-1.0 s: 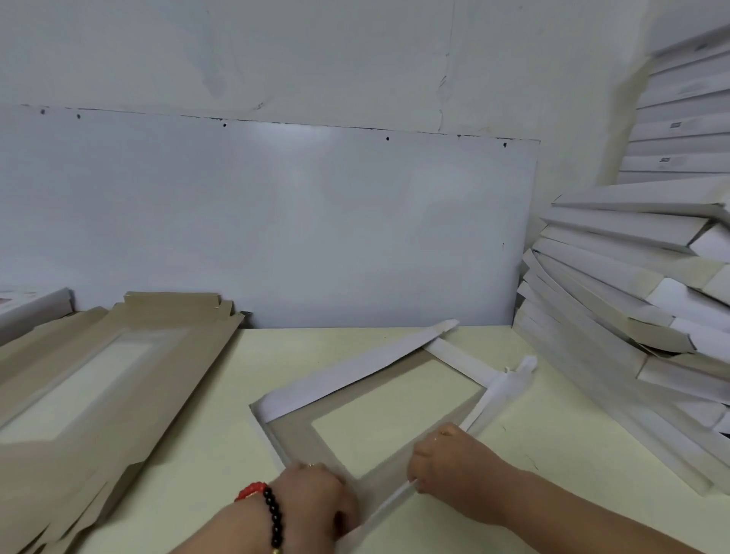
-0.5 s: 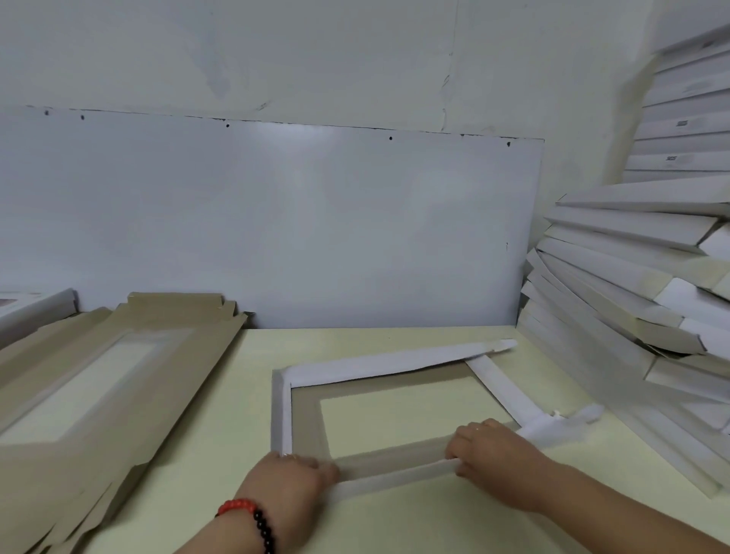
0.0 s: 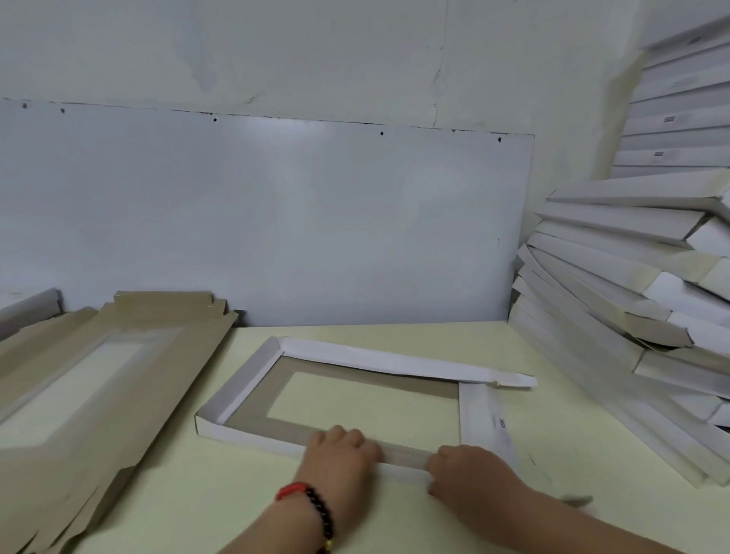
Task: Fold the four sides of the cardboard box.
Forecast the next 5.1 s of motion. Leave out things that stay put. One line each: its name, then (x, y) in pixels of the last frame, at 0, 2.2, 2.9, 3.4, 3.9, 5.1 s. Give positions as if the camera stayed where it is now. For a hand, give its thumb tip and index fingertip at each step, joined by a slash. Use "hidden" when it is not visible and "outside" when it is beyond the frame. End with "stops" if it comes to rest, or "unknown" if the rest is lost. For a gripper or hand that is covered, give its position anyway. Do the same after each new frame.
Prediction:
white and brown cardboard box with window: (365, 411) (403, 418) stops
left hand: (358, 460)/(378, 443) (321, 544)/(320, 521) (368, 532)/(372, 527) outside/(360, 460) (339, 548)/(341, 536) (323, 509)/(325, 495)
right hand: (422, 480)/(427, 464) outside/(418, 546) (526, 542)/(480, 530) outside/(536, 540) (533, 518)/(512, 516) (537, 513)/(523, 515)

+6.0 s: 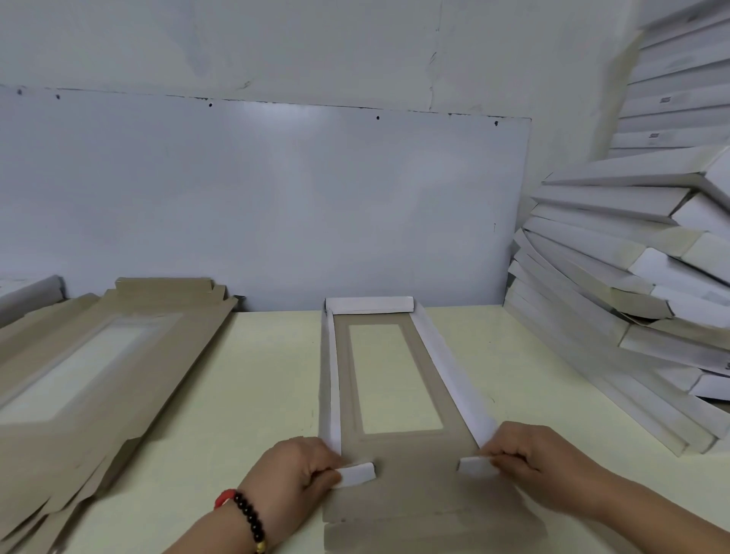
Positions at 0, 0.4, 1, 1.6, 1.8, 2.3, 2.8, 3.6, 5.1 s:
left hand: (340, 463)/(354, 466) (341, 461)/(344, 453) (336, 539)/(359, 461) (341, 449)/(344, 456) (338, 440)/(331, 454) (334, 437)/(336, 403) (371, 473)/(347, 482) (343, 465)/(357, 460) (401, 476)/(412, 461)
right hand: (494, 454)/(483, 471) (486, 453)/(474, 450) (538, 494)/(482, 453) (492, 458)/(487, 464) (489, 450)/(493, 458) (485, 430)/(482, 425) (454, 442)/(461, 457) (457, 469)/(457, 465) (490, 472)/(458, 463)

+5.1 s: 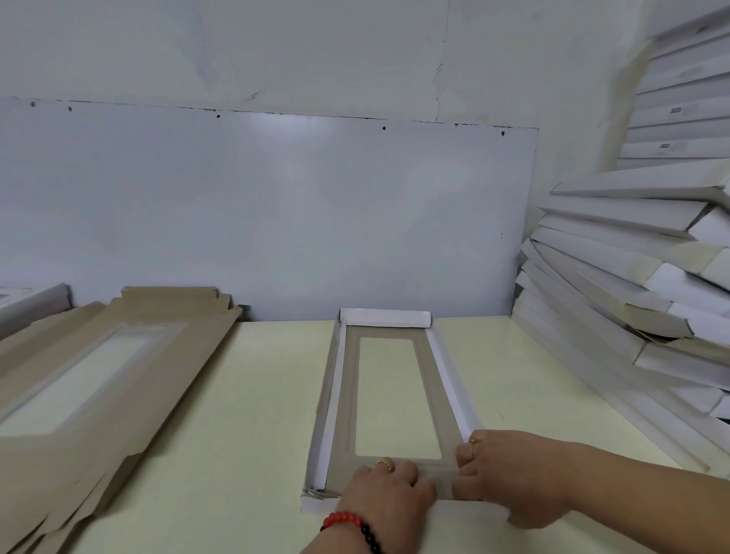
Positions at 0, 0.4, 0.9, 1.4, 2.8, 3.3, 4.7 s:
white and brown cardboard box with window: (394, 402) (394, 402) (393, 403) (394, 403) (394, 403) (393, 403) (373, 399)
left hand: (408, 498)/(419, 482) (408, 495)/(419, 482) (407, 493)/(415, 482) (405, 494)/(415, 482) (401, 507)/(418, 490) (406, 505)/(417, 491) (346, 478)/(365, 470)
right hand: (500, 495)/(467, 485) (504, 490)/(478, 484) (501, 494)/(477, 485) (502, 499)/(472, 485) (509, 491)/(499, 498) (482, 505)/(475, 479) (402, 491)/(401, 481)

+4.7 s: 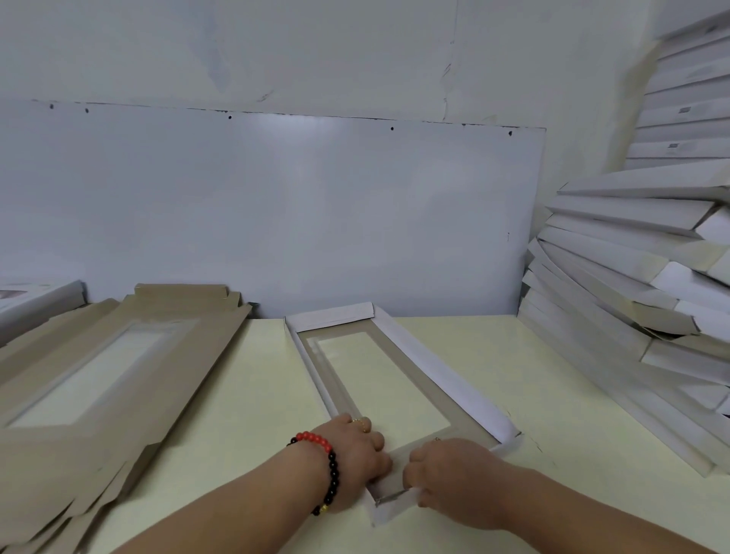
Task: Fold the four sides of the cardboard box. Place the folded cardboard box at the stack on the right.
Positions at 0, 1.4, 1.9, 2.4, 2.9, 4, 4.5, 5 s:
left hand: (357, 469)/(375, 463) (356, 484)/(385, 485) (411, 507)/(359, 418) (403, 505)/(357, 425) (360, 461)/(320, 405) unknown
right hand: (412, 483)/(409, 474) (410, 483)/(408, 471) (401, 537)/(414, 490) (492, 467)/(498, 464) (464, 473)/(475, 466) unknown

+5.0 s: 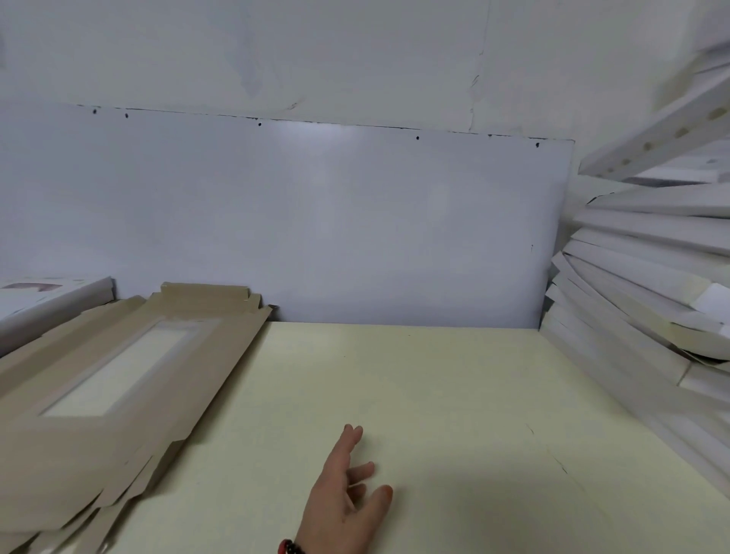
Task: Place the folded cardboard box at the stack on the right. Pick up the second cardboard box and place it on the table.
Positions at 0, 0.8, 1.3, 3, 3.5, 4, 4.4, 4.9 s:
flat brown cardboard box blank with window: (127, 369) (127, 369) (125, 368) (389, 422) (403, 408) (411, 413) stops

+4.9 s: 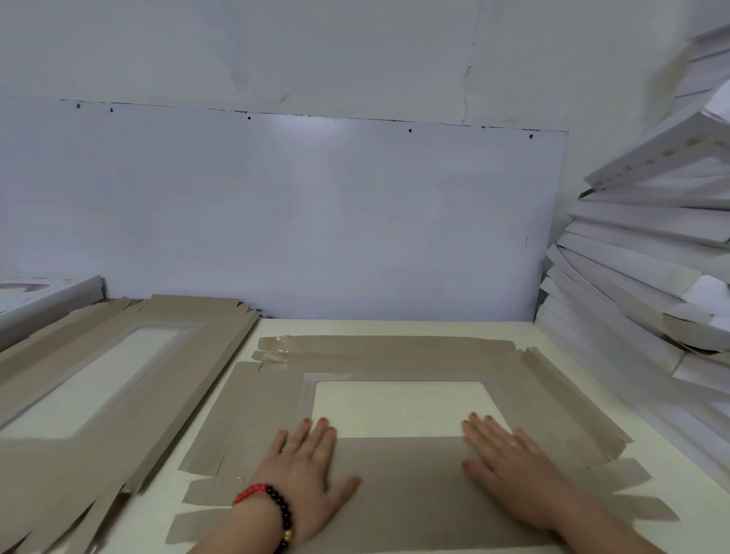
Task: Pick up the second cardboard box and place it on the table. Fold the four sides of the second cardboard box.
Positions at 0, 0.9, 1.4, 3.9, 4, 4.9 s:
flat brown cardboard box blank with window: (406, 409) (408, 421) (418, 474) hidden hidden (402, 413)
left hand: (357, 473)/(333, 420) (202, 446)/(214, 414) (247, 470)/(248, 423) unknown
right hand: (466, 456)/(464, 414) (611, 475)/(616, 433) (605, 473)/(589, 407) unknown

